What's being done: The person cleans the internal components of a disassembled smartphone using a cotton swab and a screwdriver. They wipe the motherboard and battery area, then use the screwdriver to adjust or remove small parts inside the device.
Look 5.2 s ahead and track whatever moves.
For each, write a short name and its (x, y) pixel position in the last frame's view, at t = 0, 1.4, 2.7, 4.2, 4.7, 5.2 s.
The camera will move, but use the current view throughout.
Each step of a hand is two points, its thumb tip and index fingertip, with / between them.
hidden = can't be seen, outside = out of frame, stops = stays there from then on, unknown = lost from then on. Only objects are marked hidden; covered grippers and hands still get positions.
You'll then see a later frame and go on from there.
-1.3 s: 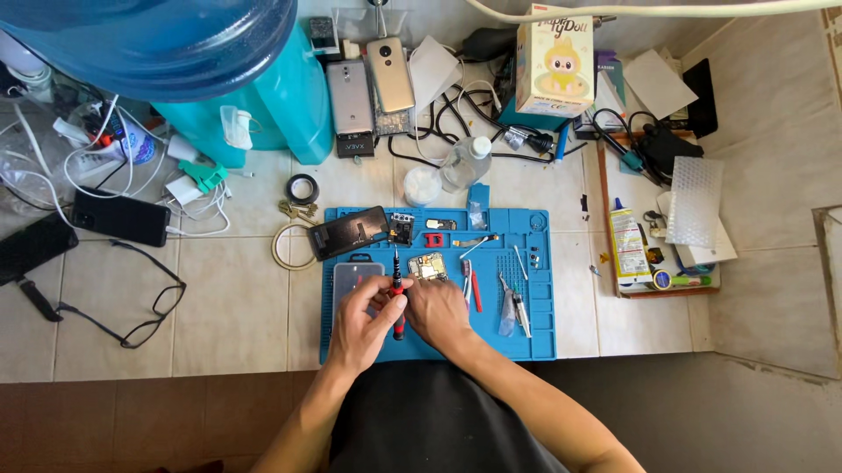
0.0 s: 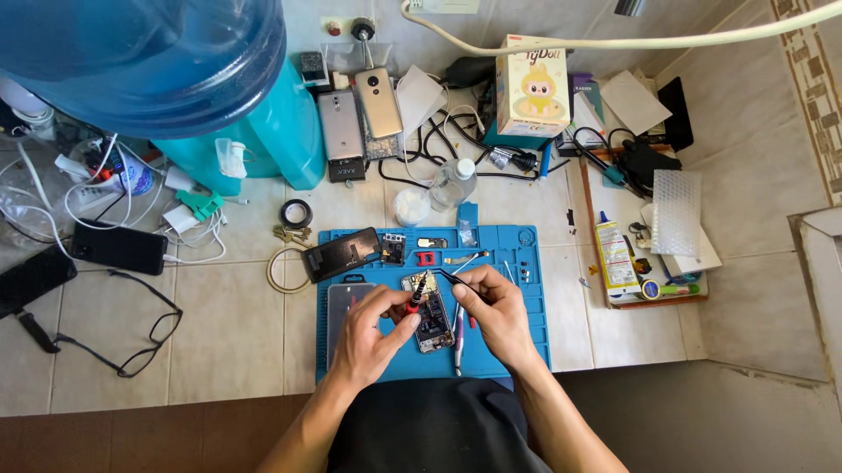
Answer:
red and black precision screwdriver: (414, 298) (399, 297) (420, 310) (418, 305) (401, 302) (392, 305)
black tweezers: (459, 282) (468, 275) (505, 320) (502, 319) (468, 282) (458, 271)
left hand: (418, 316)/(416, 302) (404, 308)/(399, 297) (422, 324)/(418, 309) (418, 321)/(414, 306) (407, 312)/(402, 300) (398, 316)/(394, 305)
right hand: (454, 287)/(452, 282) (466, 280)/(467, 280) (499, 326)/(505, 322) (499, 326)/(504, 324) (466, 286)/(469, 285) (453, 275)/(458, 273)

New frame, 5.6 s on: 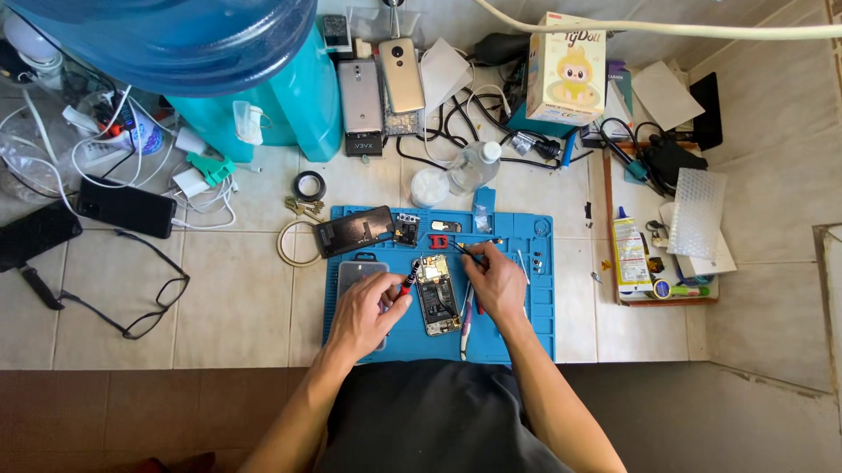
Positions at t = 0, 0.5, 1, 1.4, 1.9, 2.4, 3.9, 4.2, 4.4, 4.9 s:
opened smartphone with exposed battery and motherboard: (435, 294) (435, 294) (435, 294) (437, 293) (436, 293) (427, 299) (458, 324) (456, 326) (458, 329) (460, 340)
red and black precision screwdriver: (404, 288) (408, 292) (425, 289) (457, 289) (461, 284) (455, 286) hidden hidden hidden hidden
black tweezers: (471, 256) (497, 270) (490, 275) (484, 279) (484, 279) (484, 279) hidden hidden hidden hidden
left hand: (409, 298)/(406, 284) (416, 297)/(411, 280) (431, 295)/(426, 285) (428, 297)/(418, 279) (422, 303)/(412, 290) (427, 306)/(416, 287) (415, 289)/(477, 250) (414, 292)/(488, 273) (417, 294)/(487, 258) (422, 303)/(492, 261)
right hand: (466, 260)/(471, 255) (494, 278)/(500, 289) (459, 296)/(466, 290) (452, 306)/(456, 306) (460, 302)/(466, 305) (455, 301)/(457, 306) (474, 313)/(464, 313) (488, 306)/(495, 305) (490, 305)/(495, 273) (485, 296)/(488, 262)

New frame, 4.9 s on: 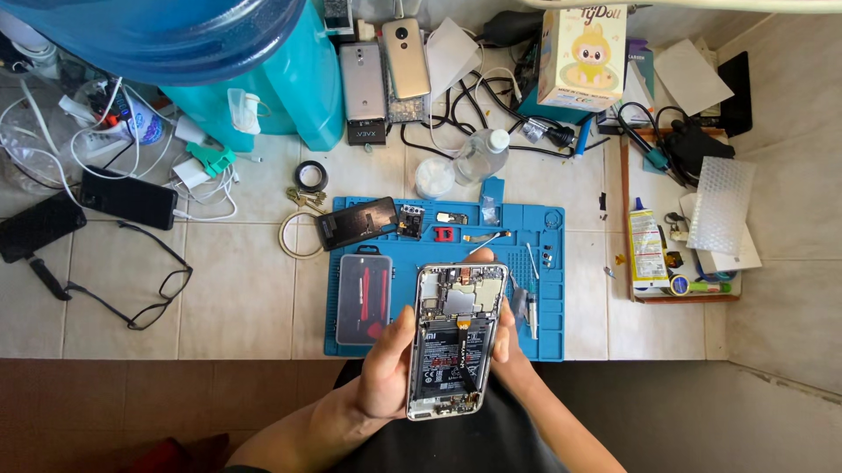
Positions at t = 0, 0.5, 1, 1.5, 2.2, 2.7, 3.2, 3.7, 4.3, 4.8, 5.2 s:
opened smartphone with exposed battery and motherboard: (455, 342) (454, 336) (446, 322) (438, 294) (446, 303) (455, 308) (454, 325) stops
left hand: (410, 305)/(488, 260) (408, 305)/(493, 263) (402, 287)/(481, 249) (407, 265)/(454, 259) (412, 276)/(461, 257) (423, 303)/(466, 259) (425, 304)/(468, 280) (430, 306)/(473, 289) (435, 309)/(473, 286) (433, 311)/(464, 283) (434, 308)/(464, 276)
right hand: (485, 293)/(488, 258) (492, 286)/(497, 306) (466, 303)/(467, 309) (483, 278)/(499, 261) (476, 289)/(493, 280) (482, 290)/(499, 285) (493, 284)/(484, 294) (503, 281)/(503, 298) (508, 283)/(505, 298) (506, 280)/(506, 299) (502, 274)/(497, 285)

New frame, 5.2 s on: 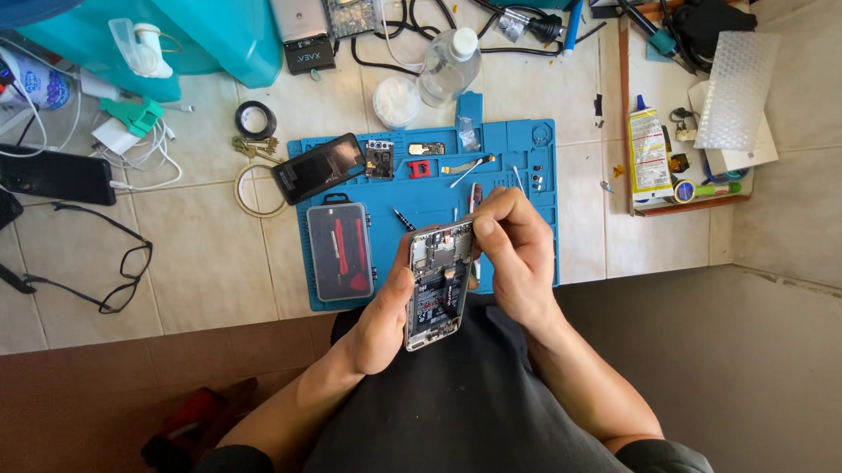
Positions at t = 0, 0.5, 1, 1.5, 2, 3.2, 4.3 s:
opened smartphone with exposed battery and motherboard: (438, 285) (432, 269) (431, 267) (425, 263) (421, 261) (410, 263) (410, 261)
left hand: (409, 268)/(442, 224) (419, 262)/(436, 208) (423, 263)/(428, 203) (429, 270)/(410, 207) (428, 274)/(403, 211) (376, 236)/(431, 240) (373, 231)/(426, 229)
right hand: (484, 218)/(480, 231) (434, 225)/(437, 207) (426, 229)/(429, 210) (429, 234)/(418, 217) (424, 238)/(415, 227) (443, 233)/(445, 213) (428, 263)/(459, 197)

